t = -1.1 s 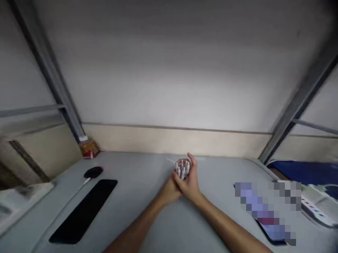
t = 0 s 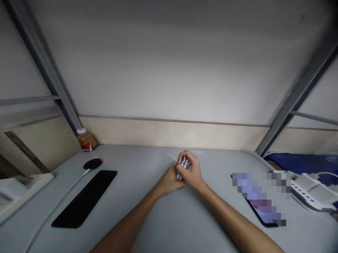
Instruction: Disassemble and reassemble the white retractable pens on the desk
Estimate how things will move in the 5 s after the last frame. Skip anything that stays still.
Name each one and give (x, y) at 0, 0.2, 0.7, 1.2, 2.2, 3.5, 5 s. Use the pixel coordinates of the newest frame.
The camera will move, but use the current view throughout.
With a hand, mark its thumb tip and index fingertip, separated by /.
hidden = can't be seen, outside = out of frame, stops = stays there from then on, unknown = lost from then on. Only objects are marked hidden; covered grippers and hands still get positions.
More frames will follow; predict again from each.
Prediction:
bunch of white retractable pens: (182, 169) (182, 170) (178, 182) (177, 192) (165, 180) (157, 181) (154, 177)
white retractable pen: hidden hidden hidden hidden (182, 180) (188, 174) (186, 177)
left hand: (187, 181)/(191, 171) (187, 181)/(188, 173) (187, 177)/(185, 170) (186, 185)/(183, 166) (174, 174)/(172, 163) (172, 167)/(171, 161) (182, 177)/(182, 180)
right hand: (180, 165)/(179, 161) (180, 164)/(180, 160) (183, 164)/(183, 165) (178, 169)/(178, 170) (182, 167)/(181, 162) (195, 160)/(195, 164) (185, 190)/(190, 189)

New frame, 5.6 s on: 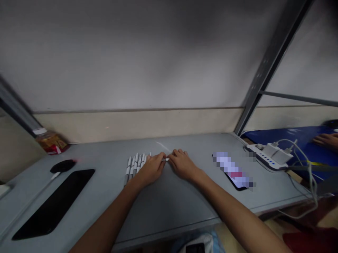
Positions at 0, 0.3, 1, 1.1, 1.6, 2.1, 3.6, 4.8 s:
white retractable pen: (166, 160) (169, 161) (167, 161) (168, 162) (168, 157) (170, 153) (168, 159) (167, 159)
right hand: (170, 161)/(169, 160) (171, 164)/(170, 160) (171, 162)/(169, 163) (172, 163)/(169, 161) (173, 156)/(170, 159) (177, 153)/(175, 153) (171, 162)/(168, 157) (171, 161)/(170, 160)

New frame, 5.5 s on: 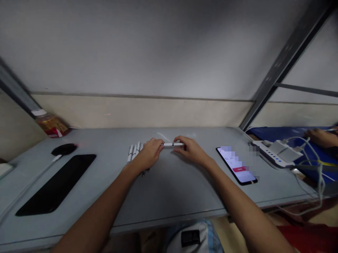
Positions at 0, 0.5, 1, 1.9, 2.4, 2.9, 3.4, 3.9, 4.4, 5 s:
white retractable pen: (167, 145) (165, 145) (164, 146) (191, 145) (191, 143) (190, 150) (194, 162) stops
white retractable pen: hidden hidden hidden hidden hidden (153, 155) (164, 149) (166, 149) (168, 148) (171, 152)
left hand: (164, 146)/(165, 148) (163, 146)/(163, 150) (158, 147)/(161, 151) (155, 148)/(153, 148) (157, 150)/(157, 149) (159, 147)/(163, 143) (167, 149)/(174, 146) (169, 151)/(171, 151) (167, 149)/(168, 151) (167, 152)/(168, 156)
right hand: (176, 148)/(173, 144) (176, 144)/(176, 150) (174, 148)/(171, 150) (190, 131)/(188, 126) (189, 131)/(189, 128) (188, 147)/(186, 147) (189, 144)/(186, 140) (175, 147)/(176, 154) (174, 149)/(175, 157) (169, 159)/(177, 163)

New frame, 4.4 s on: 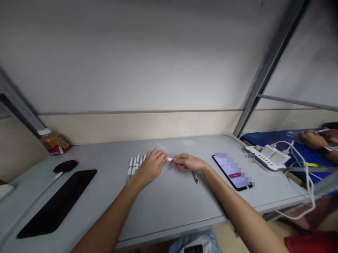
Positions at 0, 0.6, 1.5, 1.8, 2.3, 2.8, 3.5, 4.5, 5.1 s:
white retractable pen: (167, 159) (170, 163) (168, 159) (168, 158) (167, 160) (164, 152) (168, 156) (168, 158) (167, 159)
left hand: (167, 160)/(168, 162) (166, 162)/(167, 167) (166, 160)/(166, 163) (168, 160)/(167, 163) (166, 160)/(166, 164) (163, 154)/(167, 154) (165, 158)/(168, 158) stops
right hand: (173, 160)/(174, 167) (169, 169)/(176, 173) (170, 161)/(170, 158) (172, 159)/(169, 158) (173, 161)/(169, 159) (180, 148)/(178, 146) (176, 157)/(172, 154) (172, 159)/(170, 160) (171, 160)/(170, 159)

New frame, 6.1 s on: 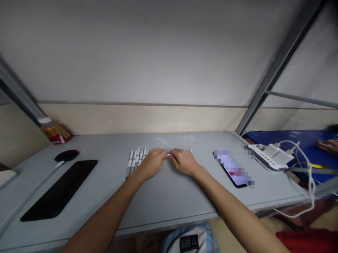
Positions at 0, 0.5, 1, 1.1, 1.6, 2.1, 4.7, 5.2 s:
white retractable pen: (167, 155) (168, 152) (192, 151) (192, 151) (192, 152) (192, 152) (194, 165) (194, 165)
left hand: (168, 156)/(167, 161) (166, 152)/(168, 154) (165, 150)/(165, 152) (162, 150)/(162, 150) (153, 151)/(151, 149) (151, 152)/(149, 149) (160, 154)/(161, 152) (162, 154)/(163, 152)
right hand: (171, 156)/(170, 157) (176, 153)/(175, 151) (191, 136)/(190, 135) (191, 135)/(192, 137) (191, 136)/(191, 136) (191, 134)/(193, 139) unknown

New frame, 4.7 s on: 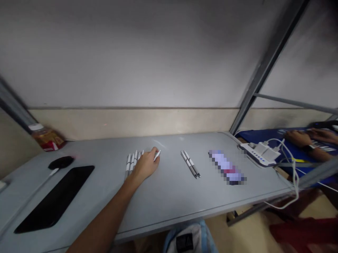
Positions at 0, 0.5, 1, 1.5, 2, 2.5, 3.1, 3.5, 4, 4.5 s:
white retractable pen: (153, 160) (157, 159) (170, 160) (160, 152) (163, 150) (164, 152) (166, 154) (167, 154) (170, 149) (168, 149)
left hand: (158, 156)/(159, 154) (160, 156)/(161, 154) (175, 161)/(180, 157) (164, 154)/(164, 152) (160, 152)/(161, 156) (164, 154)/(163, 155) (167, 157)/(166, 158) (167, 156)/(165, 160) (166, 153)/(169, 151) (164, 153)/(168, 151)

